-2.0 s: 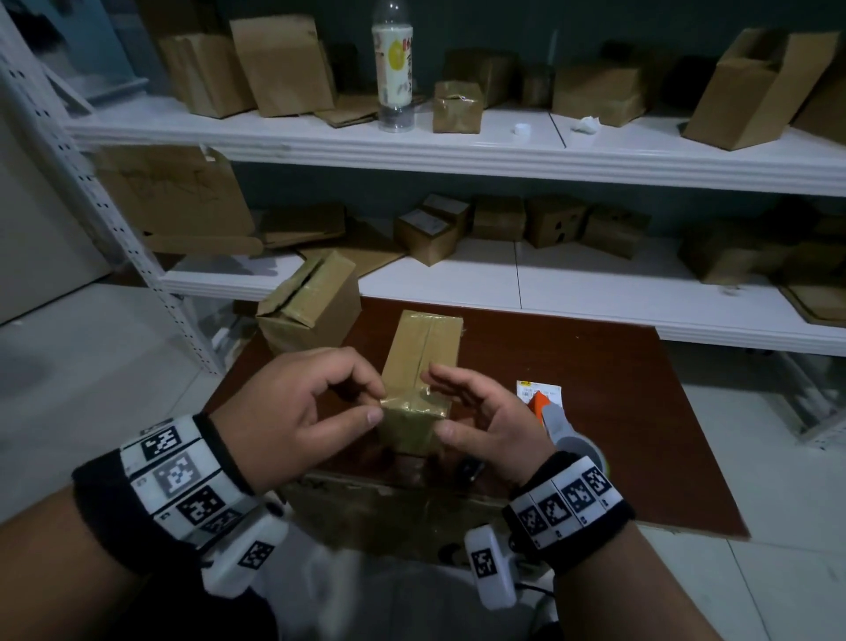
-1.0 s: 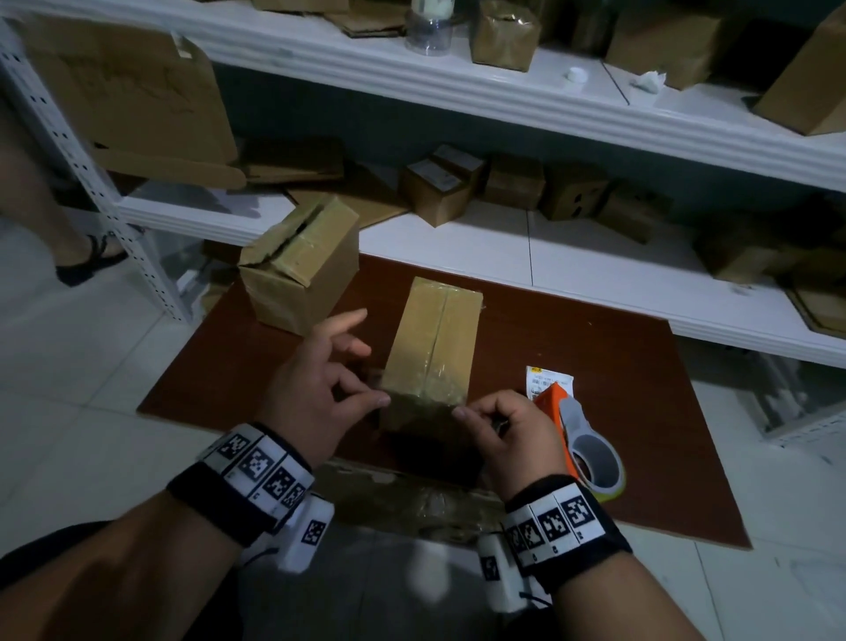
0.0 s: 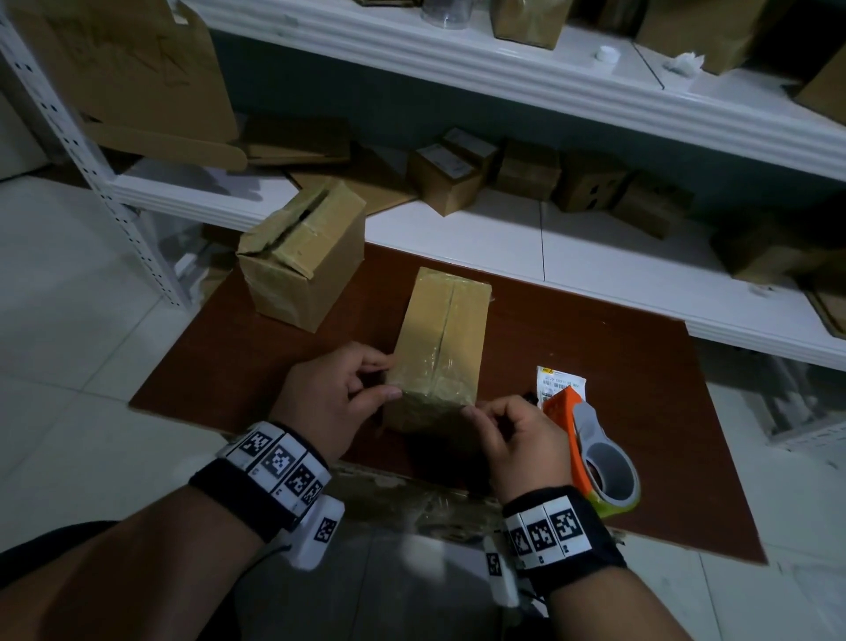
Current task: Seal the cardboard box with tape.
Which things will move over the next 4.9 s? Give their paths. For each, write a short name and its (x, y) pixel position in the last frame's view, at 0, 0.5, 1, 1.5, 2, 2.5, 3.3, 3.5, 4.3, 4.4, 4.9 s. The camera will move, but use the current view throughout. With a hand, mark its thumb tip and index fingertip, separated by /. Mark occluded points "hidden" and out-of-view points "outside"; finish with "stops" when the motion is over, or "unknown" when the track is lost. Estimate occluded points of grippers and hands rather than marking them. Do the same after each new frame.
left hand: (396, 388)/(389, 357) (414, 412)/(375, 334) (417, 411)/(394, 358) (407, 407)/(389, 366) (404, 390)/(386, 359) (400, 380)/(394, 361) (420, 366)/(389, 329) (423, 374)/(393, 333) (401, 355)/(388, 328) stops
right hand: (467, 413)/(473, 418) (458, 423)/(485, 362) (463, 423)/(481, 363) (485, 400)/(476, 381) (453, 397)/(468, 369) (484, 383)/(467, 370) (445, 374)/(468, 342) (439, 380)/(465, 342) (430, 396)/(470, 342) (427, 403)/(477, 344) (436, 412)/(478, 347)

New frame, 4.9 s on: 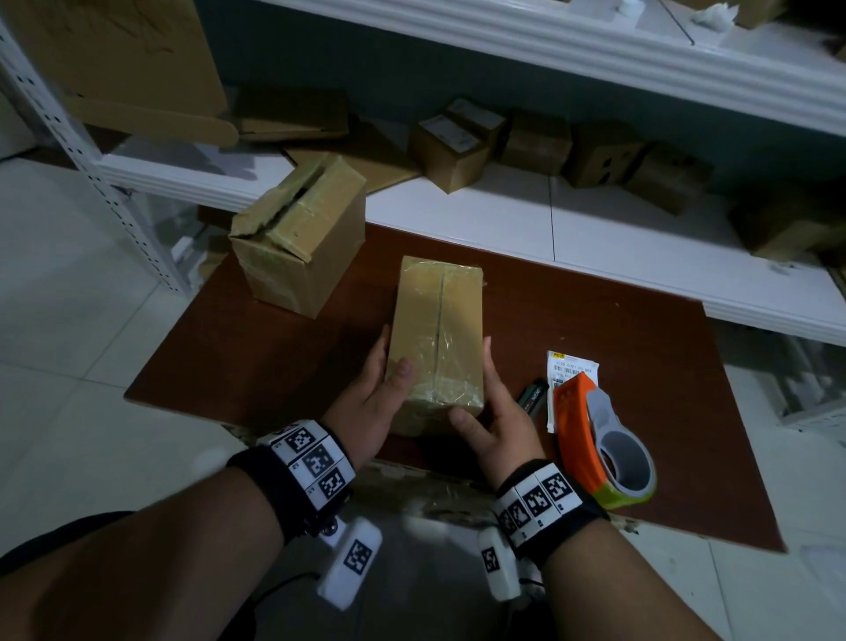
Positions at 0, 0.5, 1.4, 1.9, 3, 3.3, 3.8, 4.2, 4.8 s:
left hand: (405, 346)/(391, 317) (446, 416)/(388, 322) (419, 366)/(401, 326) (415, 365)/(389, 325) (449, 400)/(419, 327) (449, 414)/(404, 329) (448, 425)/(395, 327) (418, 356)/(409, 324) (414, 355)/(411, 326)
right hand: (445, 404)/(489, 334) (453, 393)/(485, 334) (481, 361)/(464, 344) (476, 367)/(467, 346) (477, 369)/(474, 341) (474, 367)/(472, 336) (474, 369)/(474, 341) (479, 370)/(474, 345) (491, 358)/(472, 344)

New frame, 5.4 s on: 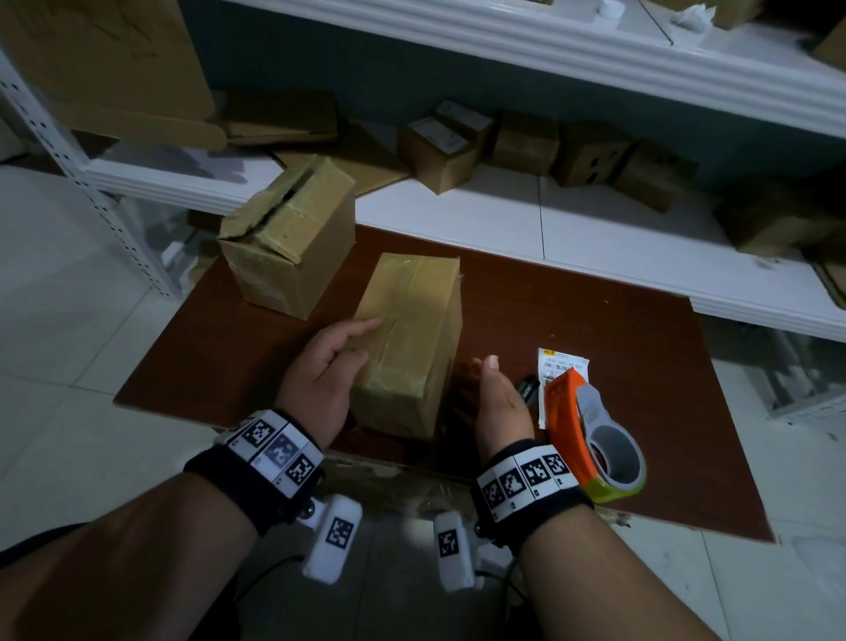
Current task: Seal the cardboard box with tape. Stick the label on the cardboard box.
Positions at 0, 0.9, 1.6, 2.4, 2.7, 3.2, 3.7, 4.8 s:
orange tape dispenser: (594, 439) (594, 439) (594, 439) (594, 439) (601, 447) (686, 448) (697, 442) (697, 442)
stack of label sheets: (558, 369) (558, 369) (558, 369) (558, 369) (558, 369) (558, 369) (558, 369) (559, 393)
left hand: (365, 345)/(386, 318) (366, 339)/(359, 319) (359, 342)/(351, 326) (536, 397)/(529, 385) (601, 418)/(578, 426) (692, 394)/(668, 434) (567, 419)/(577, 390) (570, 385)/(576, 338)
right hand: (487, 345)/(456, 360) (497, 352)/(470, 355) (482, 354)/(459, 353) (681, 416)/(673, 420) (667, 438)/(655, 452) (795, 446)/(738, 458) (774, 421)/(765, 414) (697, 405)/(679, 423)

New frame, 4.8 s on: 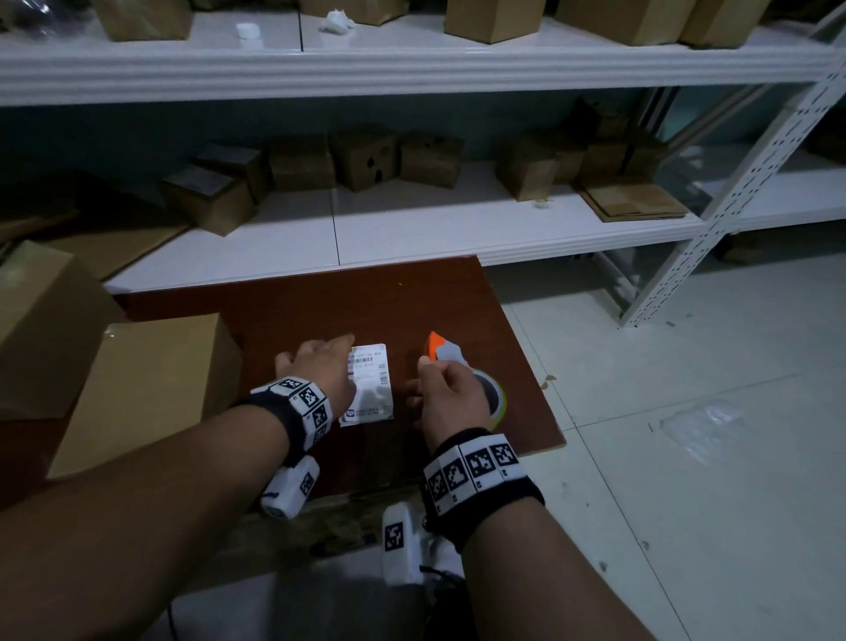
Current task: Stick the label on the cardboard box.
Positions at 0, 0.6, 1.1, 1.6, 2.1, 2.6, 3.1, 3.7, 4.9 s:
stack of label sheets: (368, 385) (365, 422) (365, 430) (365, 454) (368, 466) (366, 480) (337, 433) (200, 477) (196, 443)
left hand: (348, 377)/(348, 329) (348, 417)/(347, 376) (346, 420)/(343, 388) (345, 429)/(343, 412) (346, 438)/(342, 416) (344, 443)/(341, 427) (298, 418)/(288, 388) (128, 406)/(123, 411) (107, 388)/(94, 388)
right hand: (418, 356)/(411, 378) (397, 353)/(394, 367) (391, 356)/(387, 375) (396, 370)/(391, 382) (392, 397)/(387, 394) (387, 405)/(375, 415) (347, 355)/(336, 413) (169, 413)/(176, 432) (180, 353)/(154, 394)

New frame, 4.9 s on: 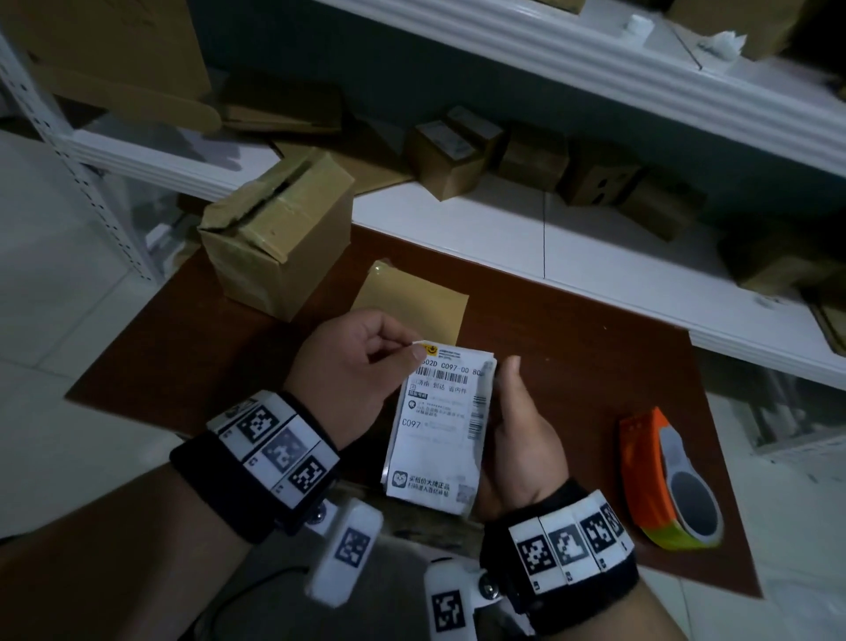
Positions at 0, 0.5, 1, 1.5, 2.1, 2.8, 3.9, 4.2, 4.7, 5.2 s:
stack of label sheets: (440, 428) (448, 437) (442, 441) (444, 434) (461, 415) (473, 407) (518, 387) (529, 389) (540, 394) (547, 397)
white shipping label: hidden hidden hidden hidden (429, 447) (436, 435) (448, 378) (448, 368) (453, 361) (456, 359)
left hand: (419, 352)/(415, 350) (465, 375)/(452, 370) (462, 374)/(439, 371) (457, 378)/(456, 385) (452, 378)/(445, 383) (444, 362)/(451, 371) (432, 363)/(410, 336) (425, 355)/(407, 331) stops
right hand: (508, 355)/(438, 370) (532, 359)/(438, 370) (525, 360)/(427, 368) (490, 363)/(445, 375) (498, 373)/(471, 386) (499, 373)/(485, 397) (549, 372)/(535, 374) (562, 377)/(550, 380) (571, 387)/(560, 387) (582, 396)/(568, 395)

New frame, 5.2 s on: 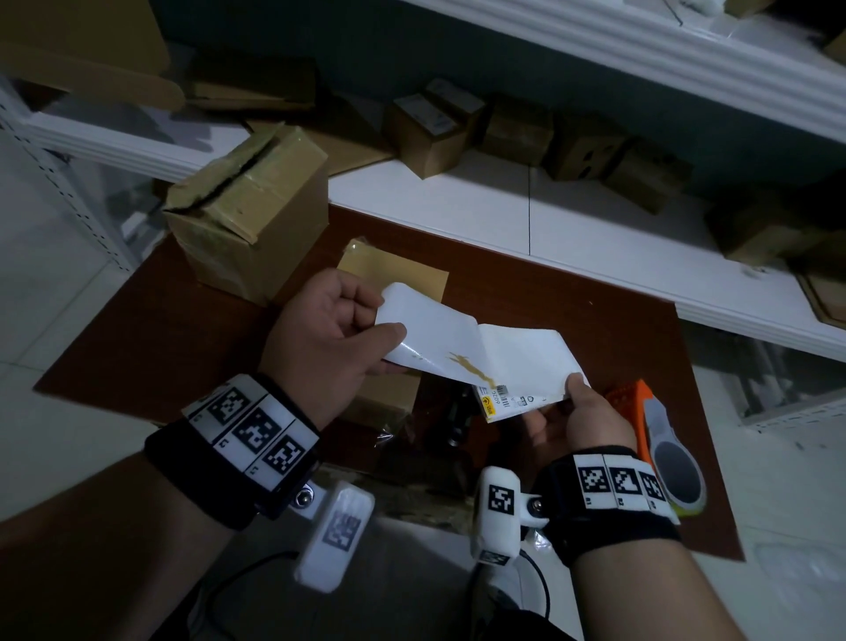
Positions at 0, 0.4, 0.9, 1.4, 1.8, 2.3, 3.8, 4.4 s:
stack of label sheets: (529, 373) (540, 375) (541, 403) (568, 408) (568, 408) (568, 408) (568, 408) hidden
white shipping label: (430, 336) (399, 329) (381, 313) (413, 296) (437, 337) (437, 369) (412, 335) (371, 302)
left hand: (401, 330)/(382, 308) (387, 317)/(368, 295) (378, 305)/(354, 281) (417, 334)/(393, 283) (440, 396)/(439, 330) (442, 378)/(426, 318) (350, 335)/(321, 361) (331, 345)/(295, 366)
right hand: (565, 371)/(552, 370) (576, 385)/(565, 390) (600, 367)/(583, 396) (514, 348)/(499, 357) (503, 329)/(437, 360) (467, 375)/(460, 389) (458, 333)/(478, 318) (420, 274)/(428, 256)

